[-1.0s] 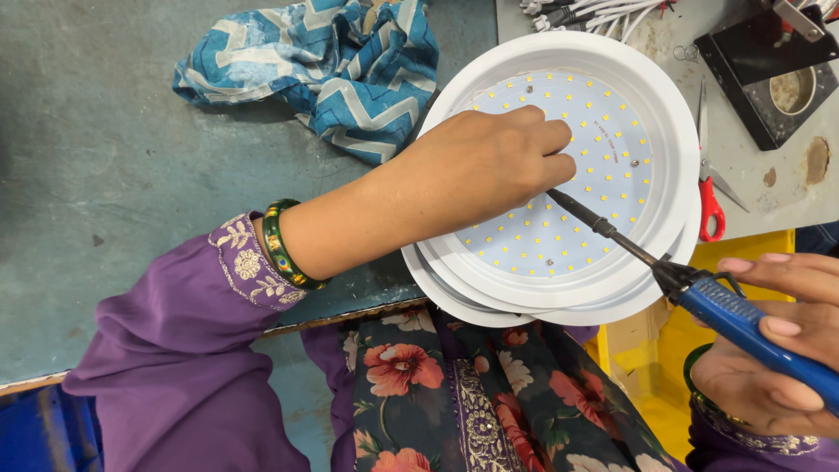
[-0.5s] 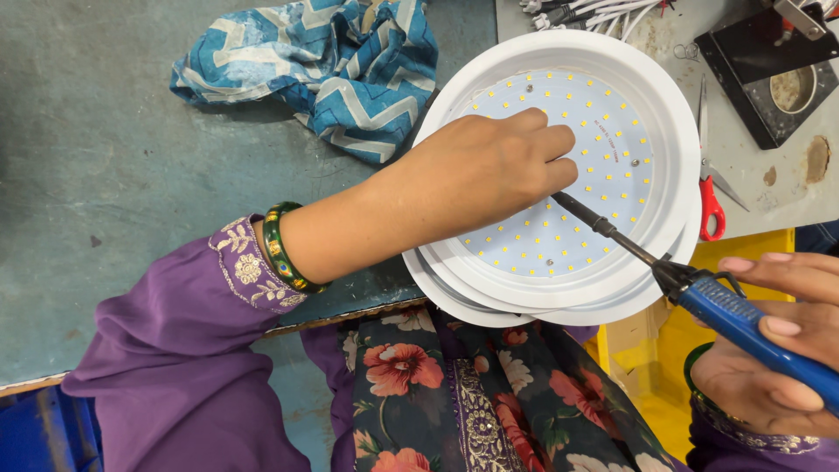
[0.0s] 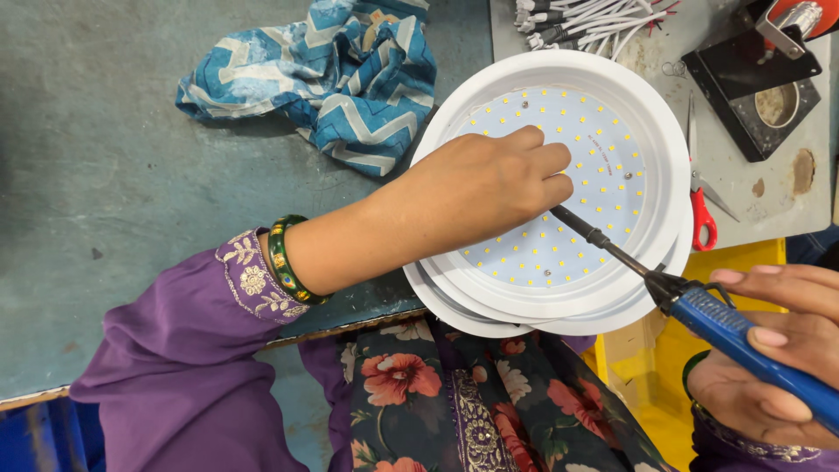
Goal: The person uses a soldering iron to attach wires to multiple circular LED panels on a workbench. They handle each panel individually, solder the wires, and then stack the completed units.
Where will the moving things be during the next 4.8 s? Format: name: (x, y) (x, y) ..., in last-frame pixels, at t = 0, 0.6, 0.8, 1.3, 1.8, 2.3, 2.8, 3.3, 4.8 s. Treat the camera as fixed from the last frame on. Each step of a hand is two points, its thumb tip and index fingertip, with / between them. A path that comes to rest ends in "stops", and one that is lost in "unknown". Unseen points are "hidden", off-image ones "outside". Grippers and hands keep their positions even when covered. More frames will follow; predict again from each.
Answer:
blue soldering iron: (695, 307) (698, 309) (693, 308) (688, 307) (682, 308) (722, 322) outside outside outside
round white LED panel: (551, 185) (551, 185) (551, 185) (551, 185) (551, 185) (551, 185) (574, 225) (548, 127) (524, 149)
left hand: (531, 193)/(536, 192) (534, 195)/(536, 192) (530, 195)/(533, 191) (528, 194)/(534, 190) (528, 193)/(530, 189) (530, 196)/(534, 191) (530, 234)/(570, 144) (424, 126)/(400, 71) (430, 109)/(412, 6)
right hand: (786, 402)/(767, 328) (791, 403)/(771, 330) (791, 401)/(769, 330) (779, 401)/(765, 331) (770, 394)/(753, 330) (793, 417)/(792, 352) outside outside outside

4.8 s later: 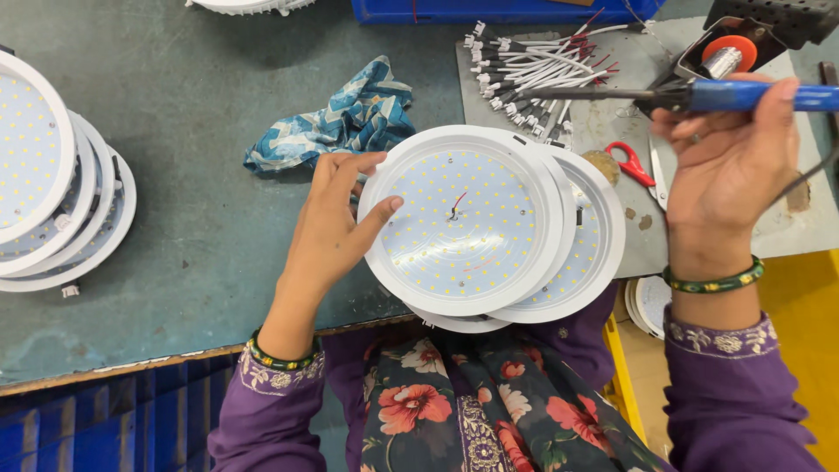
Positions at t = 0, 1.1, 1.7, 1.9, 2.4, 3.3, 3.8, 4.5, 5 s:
blue soldering iron: (701, 96) (624, 169) (634, 177) (607, 179) (614, 189) (614, 239) (582, 259) (564, 249) (560, 251)
round white LED panel: (461, 222) (456, 216) (449, 226) (447, 237) (441, 243) (442, 252) stops
left hand: (395, 206)/(378, 161) (385, 194)/(387, 179) (441, 226)/(432, 211) (445, 238)/(441, 226) (435, 246)/(428, 240) (433, 257)/(424, 250) stops
right hand: (777, 100)/(716, 105) (693, 179)/(649, 165) (707, 201)/(665, 184) (677, 201)/(640, 186) (693, 214)/(656, 190) (700, 253)/(664, 224) (648, 279)/(637, 248) (635, 268)/(615, 234) (624, 265)/(606, 232)

